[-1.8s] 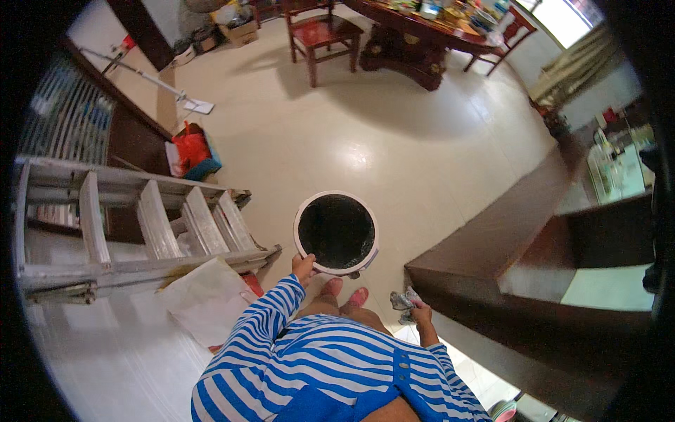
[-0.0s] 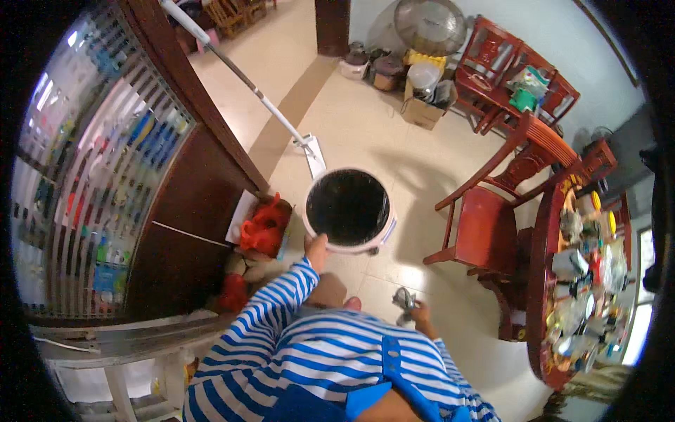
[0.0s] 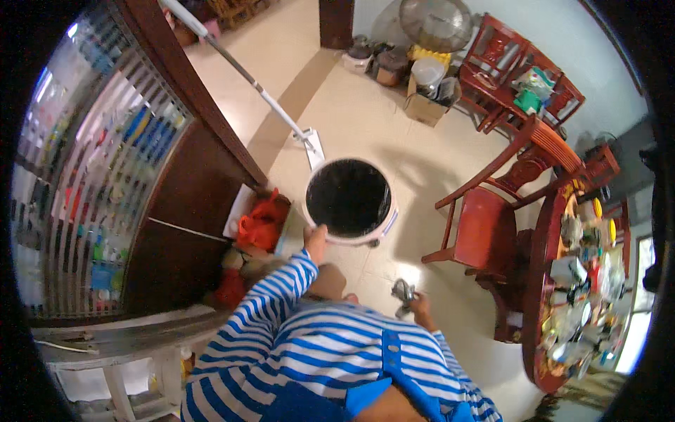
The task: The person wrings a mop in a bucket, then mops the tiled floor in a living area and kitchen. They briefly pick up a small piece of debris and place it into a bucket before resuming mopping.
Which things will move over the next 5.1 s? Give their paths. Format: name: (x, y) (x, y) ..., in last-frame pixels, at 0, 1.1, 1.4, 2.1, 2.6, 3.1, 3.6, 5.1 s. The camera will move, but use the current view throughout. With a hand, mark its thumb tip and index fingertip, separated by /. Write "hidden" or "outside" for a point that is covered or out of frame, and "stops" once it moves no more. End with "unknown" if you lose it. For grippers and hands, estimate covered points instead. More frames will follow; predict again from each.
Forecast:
pink trash bin with black liner: (350, 200) (306, 56) (274, 63) (223, 90) (207, 136) (209, 146) stops
gray mop cloth: (404, 296) (400, 101) (374, 77) (300, 51) (255, 66) (220, 102) (232, 113) (224, 105)
left hand: (326, 229)/(322, 222) (308, 78)/(305, 82) (284, 79)/(281, 84) (240, 99)/(239, 104) (230, 137)/(231, 141) (230, 148)/(233, 151) (240, 88)/(242, 87) (254, 96)/(256, 95)
right hand: (408, 301)/(410, 292) (401, 92)/(399, 91) (377, 70)/(375, 72) (298, 45)/(297, 48) (252, 61)/(252, 65) (216, 96)/(218, 101) (227, 109)/(230, 111) (218, 98)/(221, 100)

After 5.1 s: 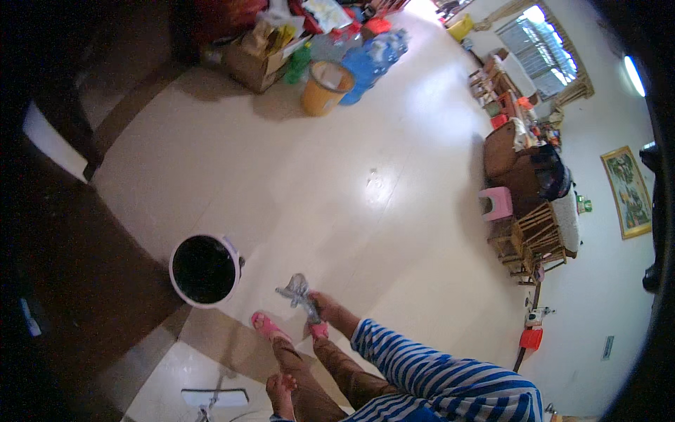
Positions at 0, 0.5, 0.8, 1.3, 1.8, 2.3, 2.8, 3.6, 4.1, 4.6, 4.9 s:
gray mop cloth: (301, 294) (286, 286) (264, 281) (264, 281) (264, 281) (264, 281) hidden hidden hidden hidden hidden
white flat mop with metal handle: (211, 403) (211, 403) (211, 403) (211, 403) (112, 371) outside hidden hidden hidden hidden hidden
left hand: (278, 374)/(282, 375) (267, 387)/(270, 387) (277, 409)/(279, 407) outside outside unknown
right hand: (304, 298)/(301, 300) (295, 282)/(289, 284) (309, 323)/(308, 322) (330, 284)/(341, 293) outside unknown

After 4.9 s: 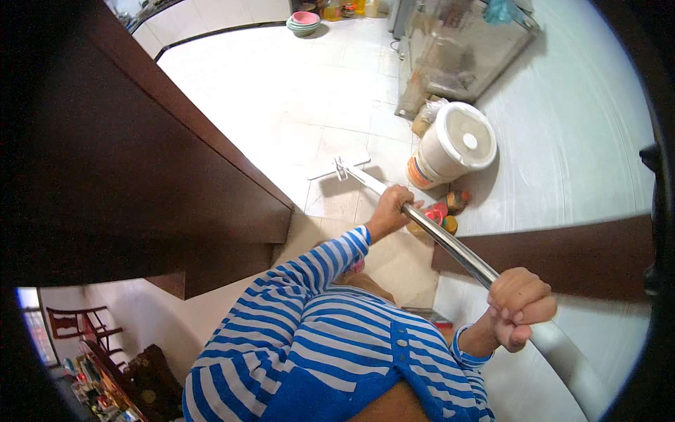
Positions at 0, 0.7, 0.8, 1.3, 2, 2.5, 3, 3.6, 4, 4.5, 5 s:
white flat mop with metal handle: (432, 229) (262, 61) (262, 60) (316, 30) (289, 75) (360, 33) (326, 34) (342, 10) (327, 23) (390, 27) (406, 28)
left hand: (420, 203)/(404, 205) (264, 78)/(258, 82) (263, 78)/(258, 83) (334, 61)/(329, 68) (288, 104)/(281, 106) (366, 71)/(361, 77) (319, 64)/(318, 67) (348, 50)/(344, 48) (314, 46)/(310, 48) (398, 52)/(396, 51) (411, 64)/(410, 61)
right hand: (519, 345)/(518, 317) (271, 43)/(274, 40) (269, 39)/(272, 37) outside (320, 50)/(324, 49) outside/(429, 3) (363, 11)/(368, 12) outside (352, 7)/(356, 4) (424, 18)/(428, 23) (465, 1)/(470, 10)

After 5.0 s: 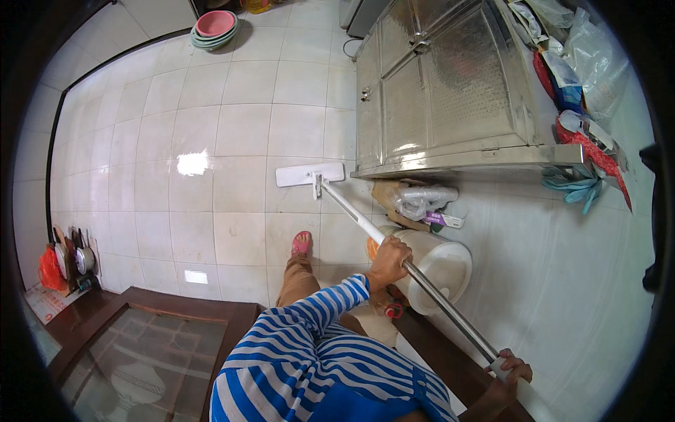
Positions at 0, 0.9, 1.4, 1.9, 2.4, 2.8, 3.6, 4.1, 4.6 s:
white flat mop with metal handle: (422, 280) (382, 153) (404, 229) (411, 214) (380, 137) (387, 149) (362, 69) outside outside
left hand: (406, 265)/(406, 263) (384, 143)/(376, 137) (398, 225)/(395, 222) (402, 203)/(403, 203) (381, 138)/(377, 137) (385, 152)/(383, 150) (357, 84)/(358, 81) (321, 15)/(316, 10) (292, 4)/(290, 2)
right hand: (515, 376)/(509, 375) (403, 207)/(408, 209) (443, 313)/(444, 310) (466, 329)/(469, 324) (411, 233)/(414, 234) (435, 257)/(436, 253) (405, 137)/(418, 129) (297, 11)/(306, 5) (267, 12)/(265, 7)

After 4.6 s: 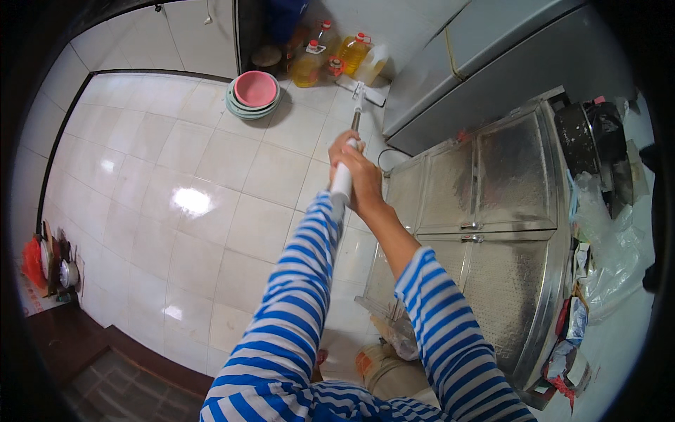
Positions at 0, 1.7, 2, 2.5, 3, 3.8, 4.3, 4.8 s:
white flat mop with metal handle: (353, 132) (385, 292) (394, 396) outside outside outside outside outside
left hand: (360, 144)/(358, 140) (373, 264)/(375, 262) (388, 365)/(383, 362) outside (360, 417)/(357, 416) outside outside outside
right hand: (335, 169)/(335, 160) (406, 401)/(411, 399) outside outside outside outside outside outside

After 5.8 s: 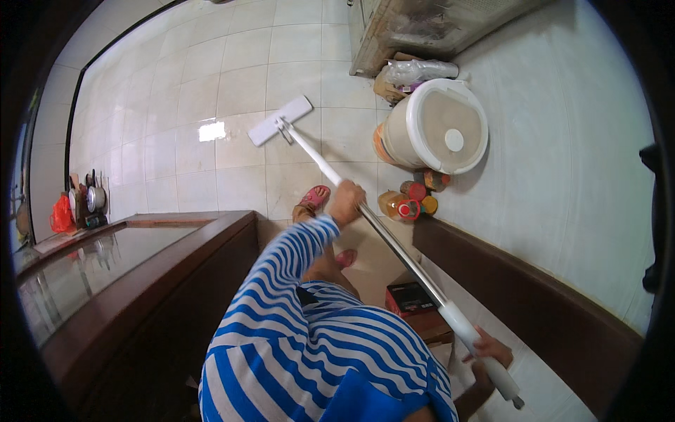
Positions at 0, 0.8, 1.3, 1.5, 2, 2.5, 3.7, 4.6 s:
white flat mop with metal handle: (380, 230) (337, 241) (414, 299) (369, 256) (298, 210) (420, 297) (346, 240) (407, 281)
left hand: (363, 205)/(360, 203) (320, 205)/(315, 209) (396, 283)/(394, 279) (345, 236)/(345, 232) (278, 178)/(275, 178) (407, 275)/(404, 271) (346, 204)/(331, 214) (400, 252)/(394, 250)
right hand: (470, 360)/(478, 349) (436, 353)/(443, 346) (547, 410)/(546, 411) (508, 372)/(513, 365) (386, 313)/(390, 304) outside/(549, 409) (502, 393)/(514, 369) (450, 401)/(457, 398)

